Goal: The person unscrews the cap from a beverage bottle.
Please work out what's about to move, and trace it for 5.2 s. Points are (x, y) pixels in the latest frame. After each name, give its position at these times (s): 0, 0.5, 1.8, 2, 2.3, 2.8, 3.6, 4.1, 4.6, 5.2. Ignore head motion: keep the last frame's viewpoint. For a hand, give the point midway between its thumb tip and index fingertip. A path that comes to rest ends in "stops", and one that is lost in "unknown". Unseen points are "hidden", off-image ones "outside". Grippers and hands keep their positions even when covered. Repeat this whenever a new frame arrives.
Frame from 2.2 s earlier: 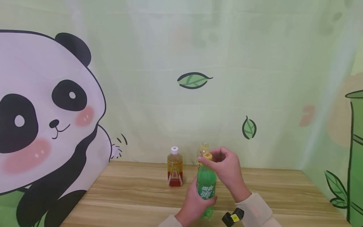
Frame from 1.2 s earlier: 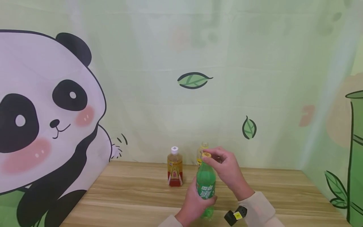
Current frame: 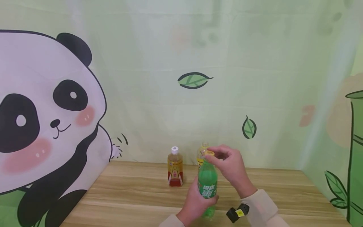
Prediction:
green Sprite bottle: (208, 186) (211, 182) (227, 168) (230, 168) (233, 168) stops
orange-yellow Sprite cap: (209, 153) (218, 154) (235, 198) (235, 200) (234, 205) (235, 206) (236, 208) stops
left hand: (211, 179) (212, 174) (225, 164) (228, 164) (231, 164) (231, 163) (231, 165) (225, 170) (222, 175) (215, 180)
right hand: (202, 150) (211, 151) (226, 191) (227, 194) (227, 199) (228, 199) (228, 202) (228, 197) (227, 188) (224, 185)

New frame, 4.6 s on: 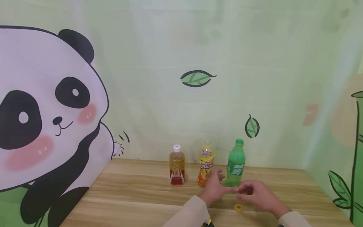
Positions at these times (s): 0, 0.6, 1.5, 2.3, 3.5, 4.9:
left hand: (224, 173) (217, 178) (197, 179) (176, 166) (177, 158) (178, 156)
right hand: (229, 187) (226, 184) (208, 180) (187, 162) (174, 143) (172, 143)

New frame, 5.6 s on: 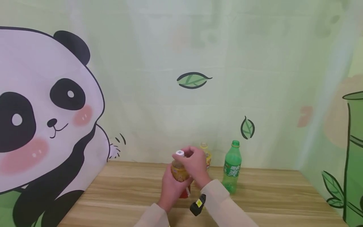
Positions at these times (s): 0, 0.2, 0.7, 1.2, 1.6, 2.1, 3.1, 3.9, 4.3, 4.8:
amber tea bottle with red and gold label: (180, 176) (186, 178) (195, 188) (203, 194) stops
white bottle cap: (180, 153) (185, 155) (195, 164) (205, 168) stops
left hand: (184, 165) (188, 168) (199, 177) (207, 182) (210, 184) (209, 182) (209, 185) (208, 183) stops
right hand: (175, 151) (179, 152) (189, 161) (197, 166) (199, 166) (198, 167) (198, 168) (197, 164) stops

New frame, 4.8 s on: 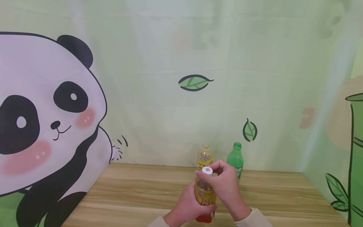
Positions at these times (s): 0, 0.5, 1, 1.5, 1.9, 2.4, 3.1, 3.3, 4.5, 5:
left hand: (210, 184) (210, 185) (210, 188) (211, 192) (210, 185) (211, 186) (210, 185) (211, 187) (211, 189) (209, 186)

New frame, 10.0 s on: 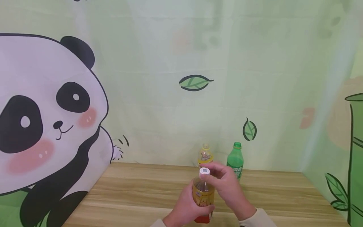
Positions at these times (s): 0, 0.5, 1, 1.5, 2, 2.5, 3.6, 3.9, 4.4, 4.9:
amber tea bottle with red and gold label: (203, 197) (203, 197) (202, 197) (201, 197) (202, 197) (201, 197) (181, 180) (178, 174) (176, 169) (176, 169)
white bottle cap: (204, 172) (204, 171) (203, 172) (202, 171) (204, 171) (203, 171) (198, 175) (191, 181) (180, 197) (174, 204)
left hand: (207, 186) (207, 186) (207, 187) (205, 187) (207, 186) (206, 187) (186, 171) (182, 166) (179, 162) (178, 162)
right hand: (197, 166) (198, 167) (196, 168) (196, 167) (197, 168) (195, 167) (192, 170) (186, 176) (175, 190) (172, 200)

